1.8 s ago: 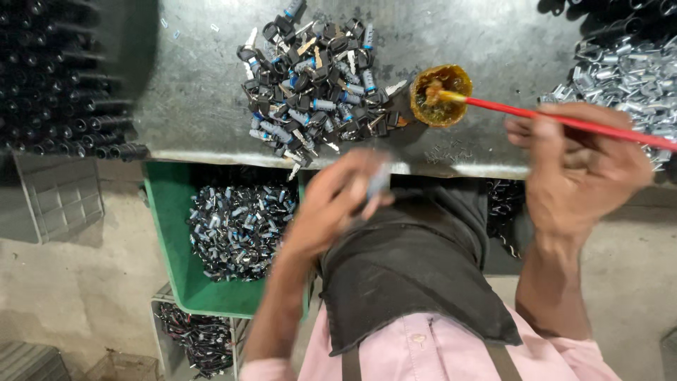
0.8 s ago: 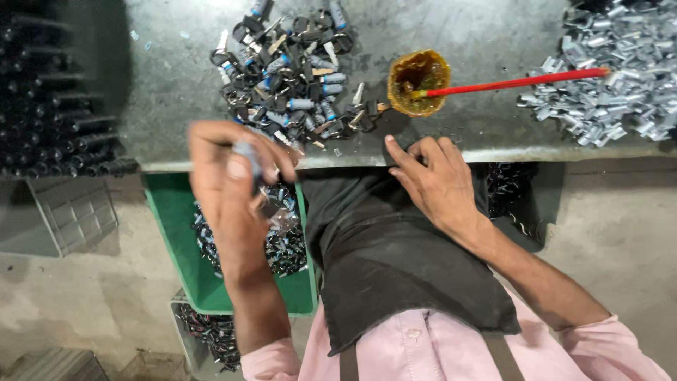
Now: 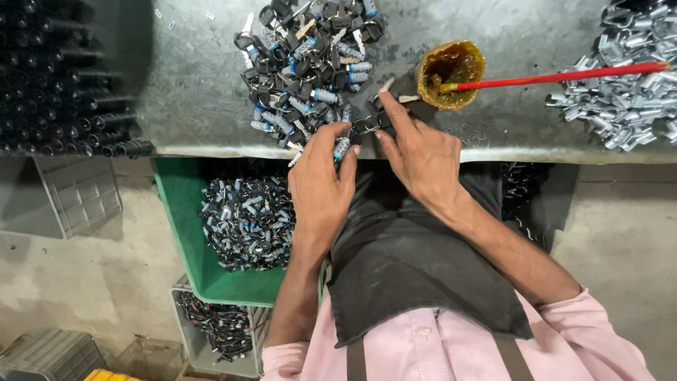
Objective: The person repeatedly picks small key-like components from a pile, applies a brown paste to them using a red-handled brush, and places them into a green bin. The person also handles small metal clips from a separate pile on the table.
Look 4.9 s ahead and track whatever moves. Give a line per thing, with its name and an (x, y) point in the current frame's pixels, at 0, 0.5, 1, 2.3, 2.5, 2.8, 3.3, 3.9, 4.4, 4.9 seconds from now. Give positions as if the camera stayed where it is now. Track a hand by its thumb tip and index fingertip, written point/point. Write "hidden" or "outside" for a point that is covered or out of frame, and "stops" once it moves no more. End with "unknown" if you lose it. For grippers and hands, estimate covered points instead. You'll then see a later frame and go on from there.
red-handled brush: (552, 77) (552, 77) (552, 77) (552, 77) (552, 77) (552, 77) (552, 77) (573, 86) (590, 114) (532, 118)
grey-blue lock cylinder with keys: (340, 150) (334, 160) (350, 149) (372, 158) (384, 167) (399, 166) (409, 168) (402, 141) (409, 117) hidden
bunch of black-headed keys: (385, 101) (379, 128) (501, 183) hidden hidden hidden hidden hidden hidden hidden
left hand: (349, 150)/(341, 129) (344, 152)/(344, 124) (349, 146)/(360, 148) (373, 163)/(383, 149) (384, 174)/(391, 157) (394, 174)/(403, 160) (398, 175)/(412, 165) (393, 155)/(394, 143) (391, 126)/(402, 119) (312, 212)/(312, 200)
right hand: (380, 138)/(386, 99) (382, 147)/(396, 140) (540, 173)/(536, 178) (420, 167)/(428, 132) (425, 168)/(427, 148) (414, 174)/(419, 168) (416, 180)/(428, 167) (534, 72)/(544, 61) (561, 101)/(561, 94) (423, 172)/(420, 139)

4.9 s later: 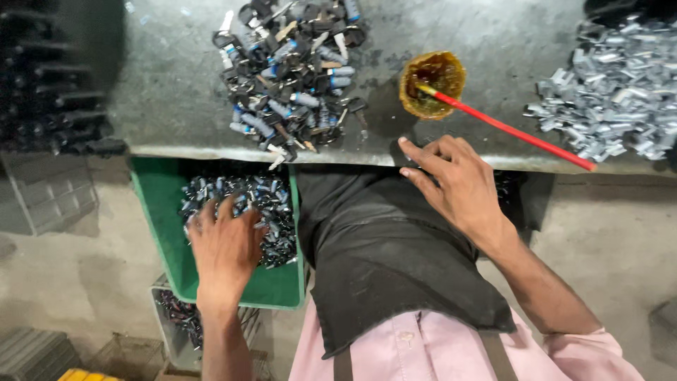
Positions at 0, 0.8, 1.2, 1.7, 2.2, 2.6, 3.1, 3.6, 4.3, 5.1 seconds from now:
grey-blue lock cylinder with keys: hidden hidden hidden (306, 138) (354, 166) (359, 161) hidden hidden (375, 180) (400, 180)
left hand: (296, 218)/(296, 205) (340, 139)/(328, 117) (339, 143)/(330, 123) (310, 140)/(296, 129) (358, 172)/(344, 151) (374, 164)/(364, 145) unknown
right hand: (406, 177)/(403, 145) (411, 190)/(411, 180) (408, 194)/(412, 185) (409, 193)/(415, 185) (385, 203)/(394, 193) (390, 199)/(400, 188) (418, 225)/(423, 219) (422, 215)/(428, 210) (414, 193)/(420, 187) (456, 173)/(492, 126)

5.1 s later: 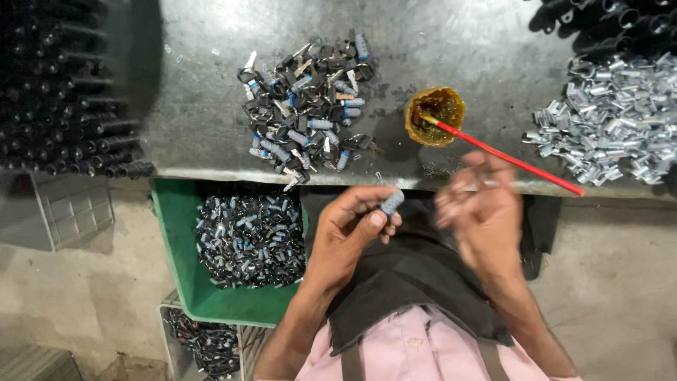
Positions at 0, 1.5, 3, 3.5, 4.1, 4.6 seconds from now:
red-handled brush: (501, 156) (501, 156) (501, 156) (501, 156) (532, 143) (511, 122)
grey-blue lock cylinder with keys: (344, 158) (344, 158) (385, 195) (391, 212) (386, 142) hidden
left hand: (382, 212)/(390, 195) (345, 179)/(332, 167) (376, 202)/(385, 190) (381, 208)/(397, 199) (372, 145)/(386, 141) (303, 248)/(302, 240)
right hand: (443, 199)/(473, 155) (413, 192)/(413, 167) (392, 204)/(398, 198) (410, 211)/(431, 173) (533, 130)/(529, 127) (416, 195)/(415, 165)

